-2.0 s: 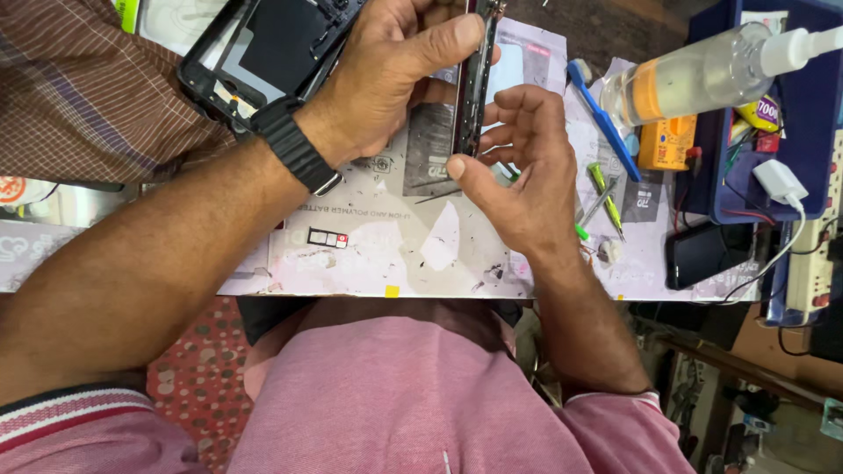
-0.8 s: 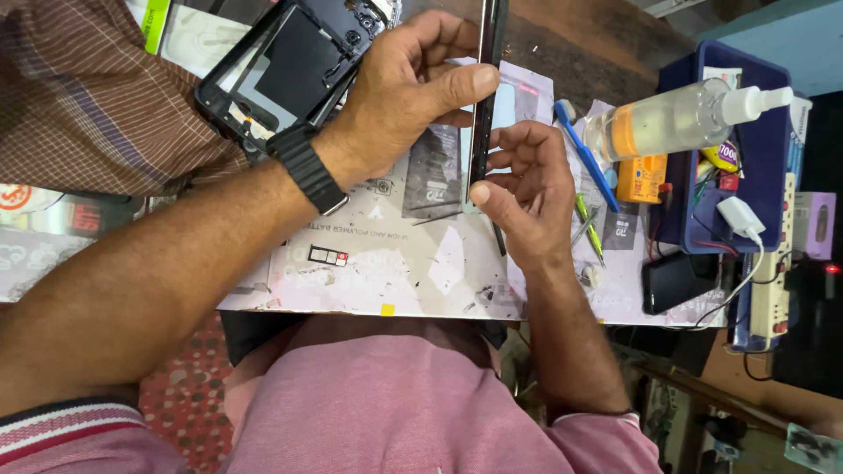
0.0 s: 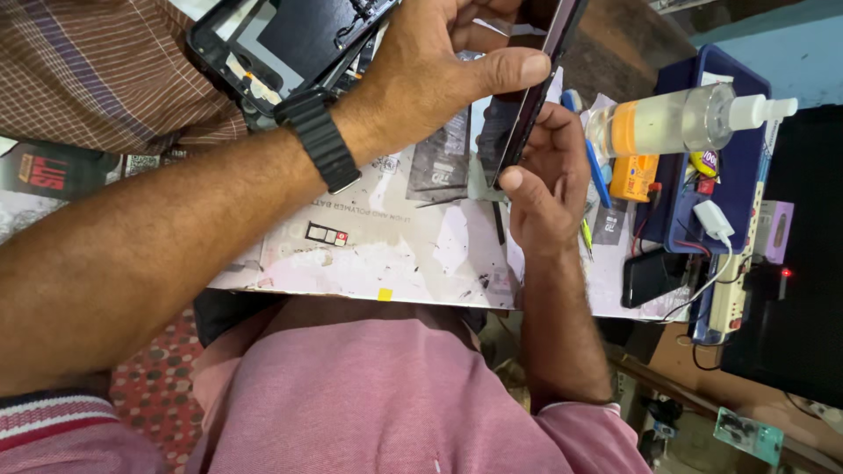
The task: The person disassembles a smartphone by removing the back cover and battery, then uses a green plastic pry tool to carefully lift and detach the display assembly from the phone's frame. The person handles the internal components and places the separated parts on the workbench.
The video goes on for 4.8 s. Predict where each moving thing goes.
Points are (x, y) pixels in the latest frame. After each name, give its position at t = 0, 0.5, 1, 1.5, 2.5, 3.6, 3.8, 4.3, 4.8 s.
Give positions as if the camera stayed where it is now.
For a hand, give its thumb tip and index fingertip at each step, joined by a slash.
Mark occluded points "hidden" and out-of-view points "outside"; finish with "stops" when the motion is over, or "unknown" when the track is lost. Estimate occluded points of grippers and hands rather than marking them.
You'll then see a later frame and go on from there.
opened smartphone frame with display and flex cable: (537, 82) (498, 76) (492, 66) (496, 70) (510, 90) (496, 91) stops
left hand: (536, 72)/(531, 1) outside/(522, 13) outside/(550, 16) outside/(545, 33) (509, 54)/(550, 53) (507, 42)/(514, 98) (510, 42)/(514, 98) (507, 44)/(526, 85) (508, 43)/(525, 89)
right hand: (507, 171)/(528, 108) (478, 175)/(533, 115) (450, 183)/(497, 154) (448, 181)/(495, 150) (529, 97)/(559, 89) (520, 92)/(536, 91) (517, 93)/(535, 91) (509, 94)/(535, 89) (518, 95)/(535, 91)

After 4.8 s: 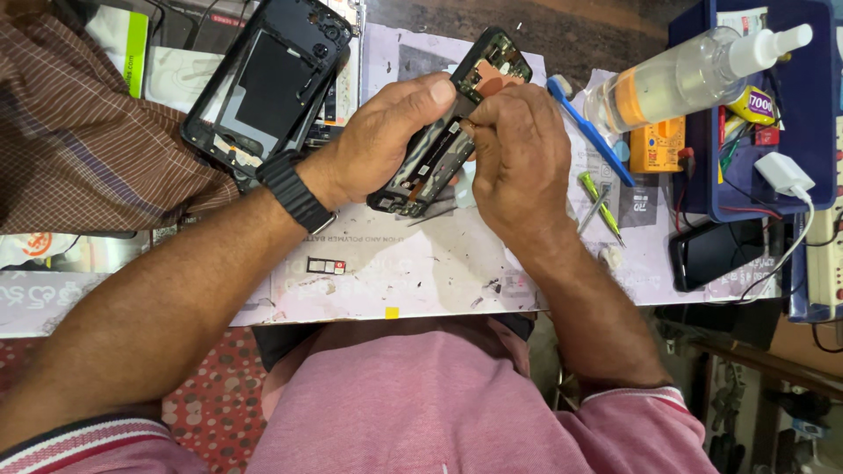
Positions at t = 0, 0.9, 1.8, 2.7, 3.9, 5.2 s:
left hand: (440, 83)/(482, 112) (438, 82)/(481, 110) (452, 97)/(489, 115) (446, 88)/(487, 113) (441, 78)/(477, 115) (449, 96)/(481, 122)
right hand: (474, 119)/(482, 115) (464, 140)/(476, 127) (463, 134)/(473, 131) (465, 139)/(477, 136) (449, 140)/(478, 124) (435, 160)/(458, 151)

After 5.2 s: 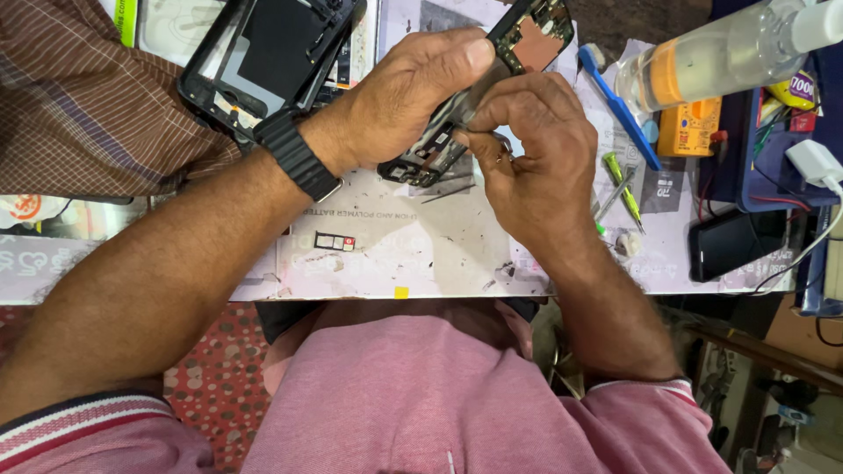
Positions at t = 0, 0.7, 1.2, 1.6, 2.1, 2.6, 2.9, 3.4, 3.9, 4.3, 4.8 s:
opened smartphone frame with display and flex cable: (474, 86) (466, 82) (468, 85) (473, 82) (469, 82) (468, 80) (467, 78) (469, 78) (463, 76) (448, 78) (434, 66)
left hand: (477, 55)/(507, 87) (462, 20)/(489, 70) (459, 15)/(495, 66) (465, 22)/(493, 77) (460, 21)/(498, 55) (461, 13)/(495, 57) (460, 14)/(499, 52) (464, 16)/(496, 65) (450, 10)/(486, 57) (435, 3)/(481, 41) outside/(464, 42)
right hand: (454, 129)/(481, 119) (453, 141)/(480, 143) (456, 154)/(481, 132) (443, 137)/(464, 112) (439, 138)/(458, 126) (445, 144)/(463, 134) (443, 144)/(458, 135) (428, 139)/(456, 119) (442, 127)/(471, 92) (520, 101)/(537, 88) (618, 189)/(634, 175)

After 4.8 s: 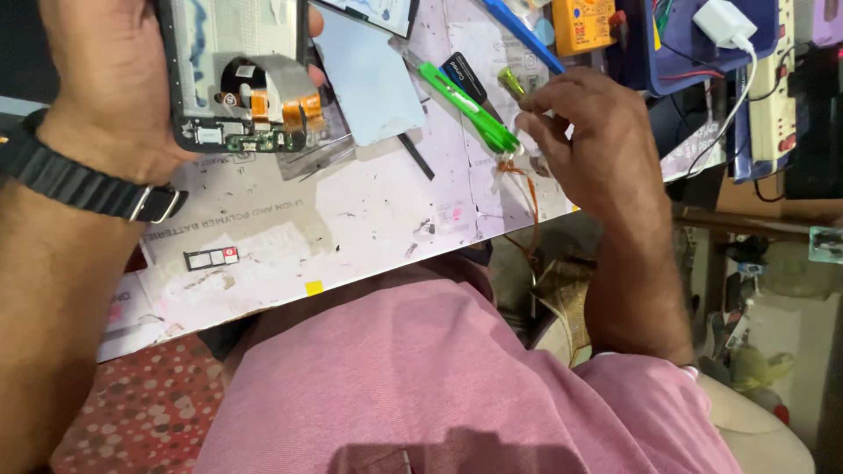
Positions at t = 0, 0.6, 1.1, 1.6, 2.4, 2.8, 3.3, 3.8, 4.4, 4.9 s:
opened smartphone frame with display and flex cable: (240, 33) (225, 12) (225, 7) (232, 17) (234, 18) (233, 19) (237, 22) (239, 22) (233, 19) (230, 20)
green-handled blade pry tool: (461, 103) (483, 80) (331, 185) (324, 176) (325, 174) (327, 177) (327, 178) (330, 175) (325, 172) (342, 167)
right hand: (519, 123)/(530, 103) (492, 103)/(512, 86) (378, 201)/(364, 170) (365, 196)/(351, 161) (361, 191)/(347, 160) (361, 201)/(348, 161) (356, 203)/(344, 164) (361, 195)/(346, 161) (357, 193)/(342, 163) (368, 191)/(361, 159)

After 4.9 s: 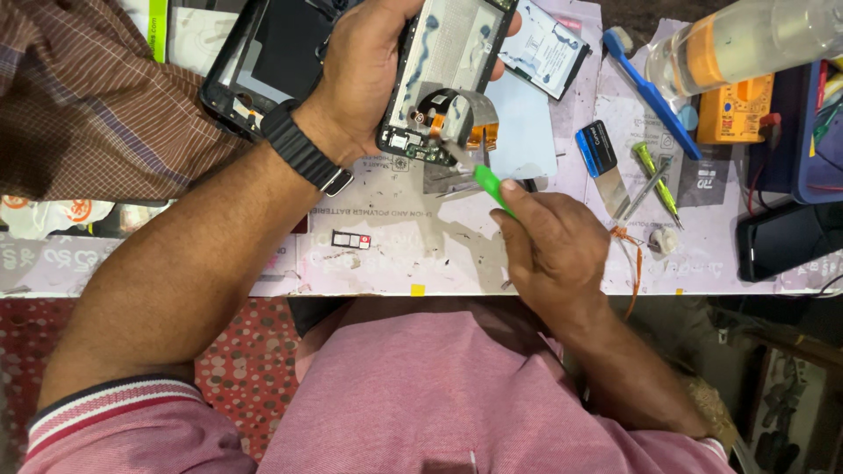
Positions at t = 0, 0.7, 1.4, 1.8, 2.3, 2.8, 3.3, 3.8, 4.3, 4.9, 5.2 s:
green-handled blade pry tool: (495, 188) (545, 183) stops
left hand: outside outside/(500, 1) outside/(491, 12) outside/(497, 9) outside/(498, 14) outside/(493, 16) outside/(496, 15) outside/(494, 12) outside/(494, 8) outside outside
right hand: (498, 214)/(509, 186) (471, 183)/(517, 98) (433, 136)/(452, 95) (445, 126)/(449, 94) (431, 129)/(450, 107) (435, 131)/(454, 123) (438, 135)/(455, 126) (437, 145)/(455, 132) (442, 123)/(456, 102) (452, 126)/(465, 99) (450, 136)/(476, 69)

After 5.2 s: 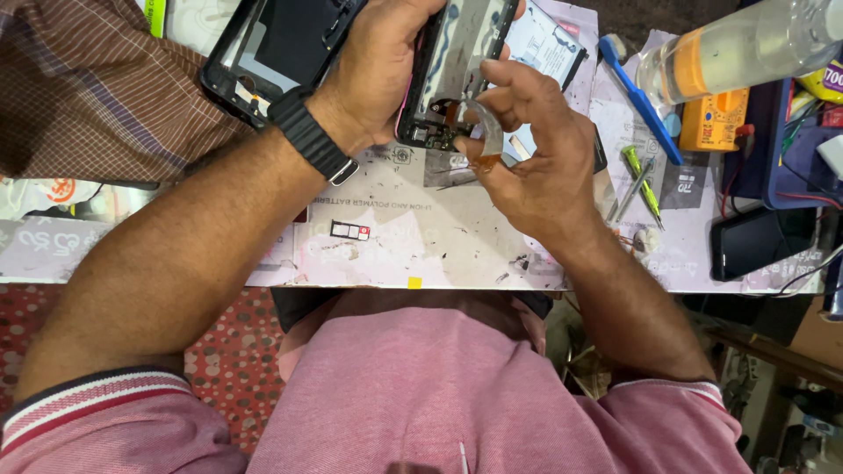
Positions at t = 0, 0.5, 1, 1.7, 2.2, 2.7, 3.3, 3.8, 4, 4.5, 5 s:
opened smartphone frame with display and flex cable: (458, 46) (463, 46) (458, 40) (467, 54) (474, 46) (470, 34) (484, 18) (488, 22) (484, 21) (470, 12) (476, 29)
left hand: outside/(502, 5) outside outside (487, 34)/(488, 10) outside outside outside outside outside outside outside
right hand: (460, 135)/(494, 71) (464, 130)/(494, 71) (471, 167)/(524, 44) outside unknown

